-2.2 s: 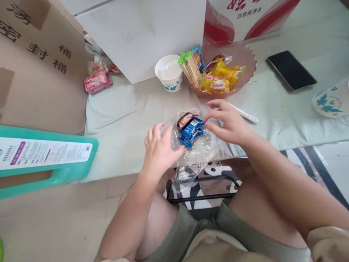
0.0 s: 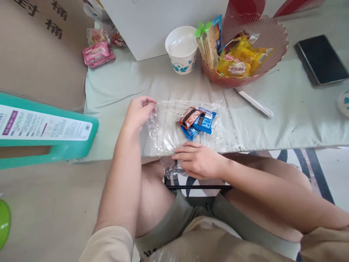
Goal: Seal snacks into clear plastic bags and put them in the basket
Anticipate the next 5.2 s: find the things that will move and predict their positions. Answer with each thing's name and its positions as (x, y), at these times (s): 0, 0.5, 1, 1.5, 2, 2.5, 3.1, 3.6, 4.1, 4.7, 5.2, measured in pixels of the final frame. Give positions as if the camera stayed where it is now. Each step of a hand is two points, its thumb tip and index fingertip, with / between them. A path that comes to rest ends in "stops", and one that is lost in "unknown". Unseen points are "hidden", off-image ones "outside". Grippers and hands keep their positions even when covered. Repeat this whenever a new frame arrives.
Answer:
bunch of blue and brown snack packets: (196, 122) (198, 121) (196, 116) (204, 117) (213, 114) (222, 80) (234, 38) stops
clear plastic wrap sheet: (188, 135) (194, 130) (194, 130) (194, 130) (194, 130) (203, 130) (210, 132) (194, 131) (199, 126) (200, 132) (196, 131)
left hand: (154, 107)/(157, 105) (197, 130)/(198, 111) (186, 122)/(191, 105) (197, 116)/(197, 106) (187, 104)/(194, 104) (207, 131)/(211, 121) (206, 130)/(211, 121) (195, 112)/(199, 104) (183, 113)/(184, 103) (176, 128)/(180, 111) (171, 138)/(179, 120)
right hand: (183, 171)/(183, 170) (207, 132)/(194, 115) (200, 125)/(194, 104) (207, 124)/(200, 107) (216, 119)/(215, 104) unknown

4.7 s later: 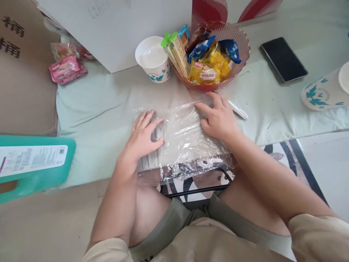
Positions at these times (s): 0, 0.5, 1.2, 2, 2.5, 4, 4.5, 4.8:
clear plastic wrap sheet: (183, 142) (178, 141) (183, 136) (172, 135) (188, 133) (181, 130) (181, 128) (182, 134)
left hand: (160, 138)/(163, 120) (157, 149)/(163, 130) (154, 151)/(162, 131) (155, 186)/(163, 144) (169, 149)/(176, 149) (144, 113)/(144, 122) (152, 121)/(144, 107) (159, 127)/(151, 109)
right hand: (204, 117)/(195, 104) (195, 116)/(192, 103) (213, 115)/(206, 109) (205, 134)/(201, 138) (221, 122)/(208, 106) (217, 118)/(216, 105) (212, 123)/(211, 104) (206, 132)/(205, 107)

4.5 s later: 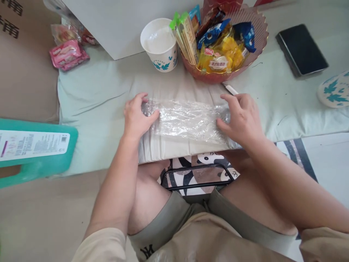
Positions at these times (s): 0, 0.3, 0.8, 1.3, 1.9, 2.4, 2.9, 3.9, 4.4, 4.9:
clear plastic wrap sheet: (187, 120) (189, 125) (176, 131) (184, 104) (186, 126) (181, 127) (182, 125) (187, 120) (183, 112) (189, 111)
left hand: (155, 112)/(148, 97) (163, 119)/(155, 99) (157, 112)/(152, 103) (182, 117)/(182, 112) (171, 117)/(169, 120) (164, 106)/(167, 115) (166, 122)/(158, 91) (171, 116)/(171, 119) (167, 117)/(169, 108) (191, 119)/(191, 109)
right hand: (219, 117)/(219, 97) (213, 125)/(214, 98) (188, 128)/(190, 130) (188, 113)/(195, 112) (194, 113)/(193, 107) (197, 129)/(192, 136) (188, 130)/(196, 90) (209, 97)/(199, 118) (195, 115)/(202, 113) (188, 120)/(193, 123)

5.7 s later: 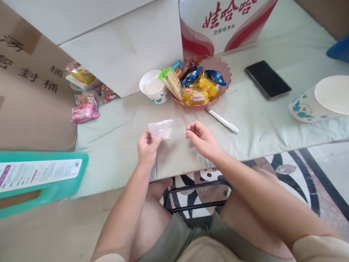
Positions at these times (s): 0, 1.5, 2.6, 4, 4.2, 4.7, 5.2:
bunch of blue and brown snack packets: (193, 75) (193, 75) (273, 59) (303, 12) (304, 5) outside hidden
pink basket of snacks: (200, 83) (201, 84) (286, 68) (306, 21) (308, 14) outside outside
white paper cup with teal leaves: (154, 87) (155, 89) hidden outside outside outside hidden
left hand: (161, 133)/(156, 134) (160, 101)/(158, 102) unknown
right hand: (185, 133)/(187, 132) (198, 112)/(201, 108) (275, 107)/(276, 107) (278, 52)/(284, 48) (277, 45)/(289, 34) (270, 35)/outside (251, 45)/(254, 27)

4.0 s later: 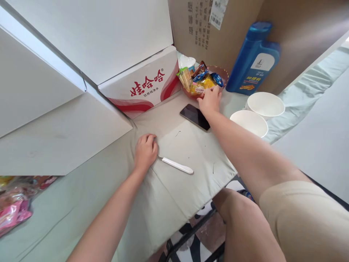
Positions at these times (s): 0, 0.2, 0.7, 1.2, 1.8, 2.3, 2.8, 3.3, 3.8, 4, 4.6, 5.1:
bunch of blue and brown snack packets: (201, 75) (200, 70) (189, 60) hidden hidden hidden hidden hidden hidden hidden hidden hidden
pink basket of snacks: (204, 82) (204, 76) (194, 67) stops
white paper cup with teal leaves: (249, 124) (249, 124) (249, 124) (249, 124) (249, 124) (249, 124) (249, 124) (249, 124) (249, 124) (249, 124) (249, 124) (215, 117)
clear plastic bowl: (6, 184) (6, 184) (6, 184) (6, 184) (6, 184) (6, 184) outside outside outside (83, 160) (139, 167) (140, 167)
plastic-wrapped yellow snack pack: (7, 177) (7, 177) (7, 177) (7, 177) (7, 177) (7, 177) outside outside (77, 188) stops
left hand: (154, 142)/(156, 137) (154, 142)/(156, 137) (154, 141)/(156, 139) (144, 139)/(151, 140) (78, 222)/(74, 232) (72, 222)/(71, 230) (63, 228)/(66, 234) (75, 228)/(77, 233) (92, 217)/(90, 225) (91, 212)/(87, 219) (117, 200)/(119, 206) (133, 191)/(131, 194)
right hand: (199, 99)/(201, 96) (197, 94)/(201, 86) (190, 88)/(187, 69) (177, 102)/(173, 92) (41, 211)/(33, 214) (18, 192)/(17, 195) unknown

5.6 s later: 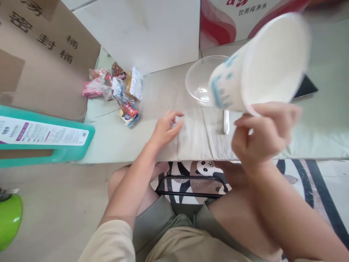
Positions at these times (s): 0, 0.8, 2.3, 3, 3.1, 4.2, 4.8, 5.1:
white paper cup with teal leaves: (261, 69) (173, 104) stops
white utility knife: (226, 122) (226, 122) (226, 122) (226, 122) (226, 122) hidden (175, 130) (194, 130)
plastic-wrapped red and blue snack pack: (129, 114) (129, 114) (131, 114) (135, 132) (144, 135) (173, 121) (174, 123) (162, 115)
left hand: (179, 120)/(182, 117) (160, 134)/(161, 132) (147, 127)/(148, 126) (114, 128)/(130, 121) (120, 130)/(139, 125) (170, 121)/(163, 108) (166, 131)/(165, 115) (149, 121)/(143, 105)
right hand: (243, 122)/(228, 129) (164, 258)/(169, 249) (144, 173)/(150, 180) (151, 145)/(155, 144) (157, 146)/(162, 145) unknown

